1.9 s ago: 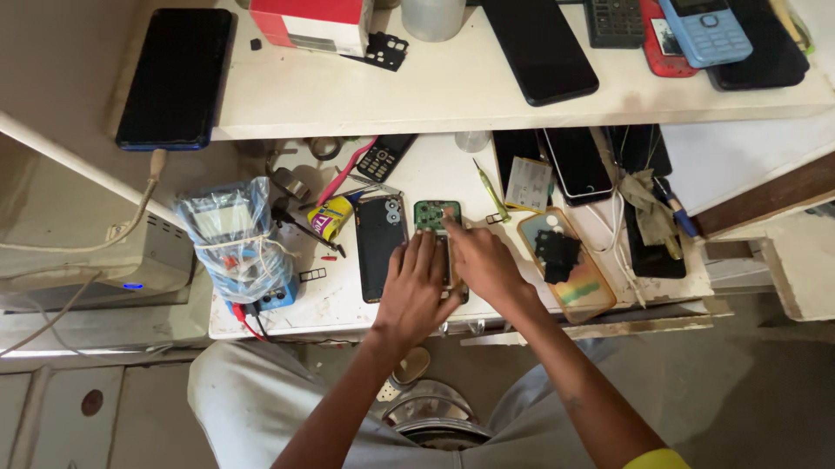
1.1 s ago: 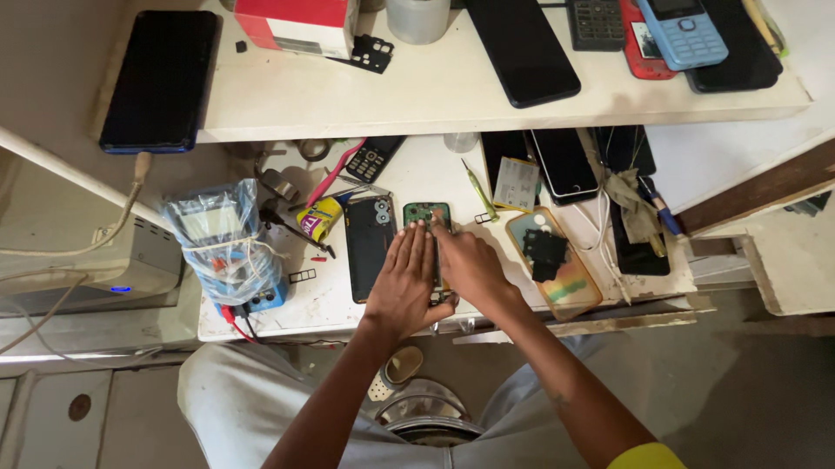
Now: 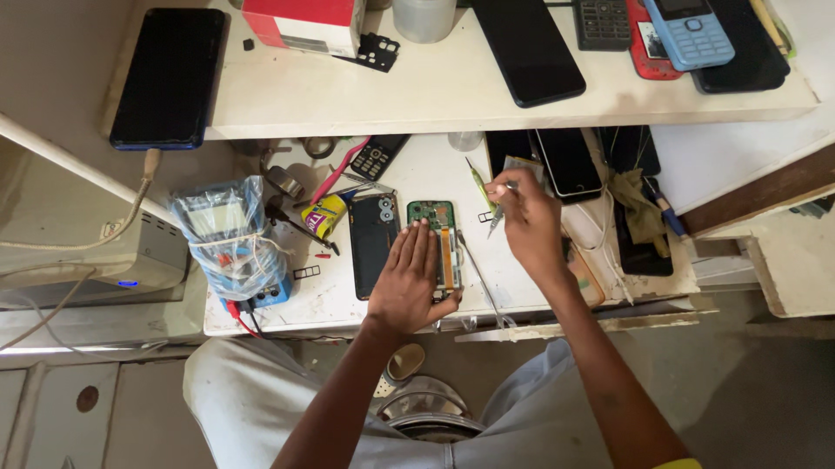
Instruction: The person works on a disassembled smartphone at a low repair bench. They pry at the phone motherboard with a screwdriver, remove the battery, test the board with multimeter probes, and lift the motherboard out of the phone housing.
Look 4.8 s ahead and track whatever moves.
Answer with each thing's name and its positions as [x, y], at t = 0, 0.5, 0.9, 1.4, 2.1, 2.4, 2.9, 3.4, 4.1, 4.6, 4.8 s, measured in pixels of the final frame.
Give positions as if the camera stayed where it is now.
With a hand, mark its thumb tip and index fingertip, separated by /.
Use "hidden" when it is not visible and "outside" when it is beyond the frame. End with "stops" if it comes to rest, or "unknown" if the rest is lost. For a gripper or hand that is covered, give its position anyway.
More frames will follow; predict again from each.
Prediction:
silver precision screwdriver: [500, 211] [490, 209] [482, 207] [472, 205] [471, 209] [475, 213] [465, 240] [462, 258] [459, 255] stops
right hand: [499, 189]/[498, 181] [490, 210]/[502, 209] [482, 212]/[491, 212] [465, 204]/[474, 199] [467, 210]/[474, 203] [472, 214]/[477, 208] [465, 242]/[471, 235] [463, 266]/[465, 256] stops

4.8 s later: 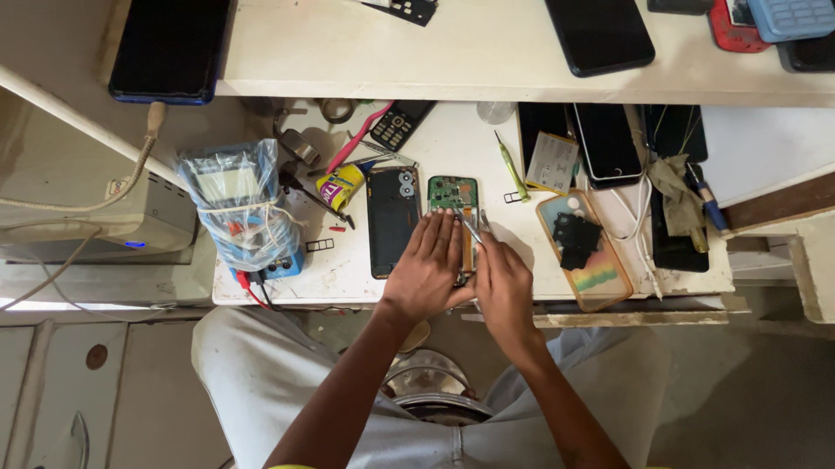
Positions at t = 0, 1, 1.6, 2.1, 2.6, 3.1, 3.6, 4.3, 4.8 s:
silver precision screwdriver: [474, 233] [471, 232] [518, 225] [503, 213] [494, 214] stops
left hand: [480, 283]/[452, 220] [480, 283]/[456, 224] [476, 273]/[452, 224] [477, 272]/[453, 224] [474, 269]/[459, 222] [316, 322]/[310, 334] [261, 248]/[228, 237] [259, 233]/[254, 222] [256, 237]/[253, 220]
right hand: [481, 249]/[482, 233] [478, 249]/[481, 233] [516, 237]/[521, 229] [508, 238]/[509, 227] [492, 256]/[489, 228] stops

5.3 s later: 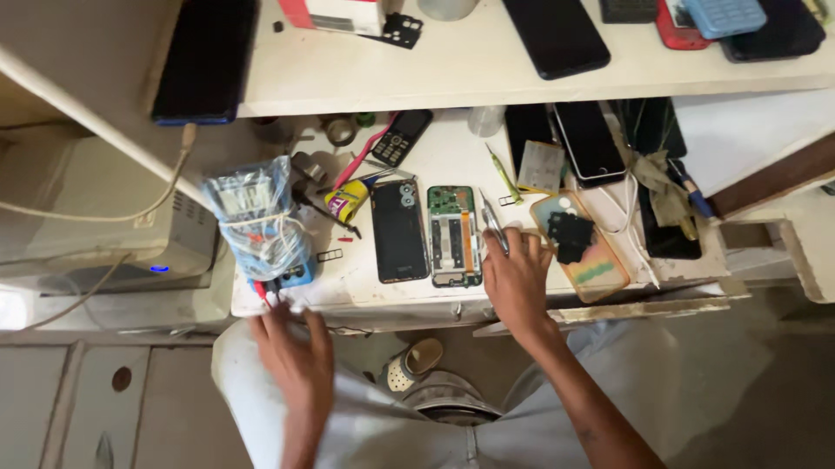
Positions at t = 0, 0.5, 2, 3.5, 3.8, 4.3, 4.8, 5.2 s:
red multimeter probe: hidden hidden [423, 371] [454, 304] [443, 296] [449, 300] [424, 233] [436, 237]
black multimeter probe: hidden hidden [433, 373] [478, 308] [462, 297] [501, 305] [461, 247] [456, 238]
left hand: [310, 316]/[291, 308] [349, 304]/[342, 316] [358, 367]/[377, 371] [466, 312]/[477, 316] [459, 309]/[469, 311] [459, 314]/[443, 275] [431, 247]/[427, 234] [441, 256]/[429, 225]
right hand: [490, 257]/[486, 232] [489, 257]/[487, 232] [437, 372]/[443, 368] [478, 376]/[468, 352] [488, 353]/[501, 309] [493, 316]/[492, 291] [465, 267]/[456, 234] [456, 276]/[454, 244]

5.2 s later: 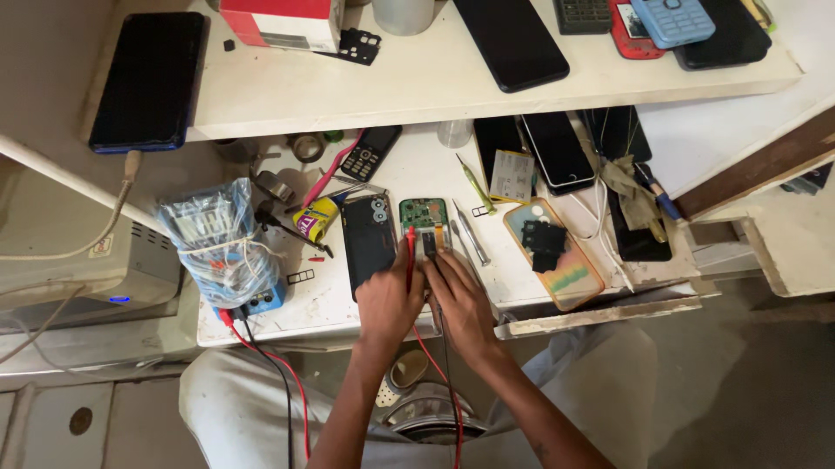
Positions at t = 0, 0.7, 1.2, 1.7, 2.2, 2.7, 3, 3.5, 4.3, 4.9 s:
red multimeter probe: [411, 250] [387, 243] [354, 227] [367, 225] [405, 231] stops
black multimeter probe: [431, 251] [430, 249] [429, 248] [429, 249] [430, 248] [431, 248] [443, 250] [446, 233] stops
left hand: [417, 269]/[403, 238] [402, 258]/[404, 247] [368, 250]/[364, 225] [357, 232]/[365, 223] [402, 238]/[402, 229] stops
right hand: [432, 290]/[429, 257] [432, 286]/[427, 256] [433, 288]/[426, 257] [433, 284]/[426, 257] [433, 286]/[428, 258] [436, 279]/[430, 254] [442, 269]/[439, 244] [444, 241]/[446, 228] [441, 237]/[437, 226] [443, 239]/[437, 227]

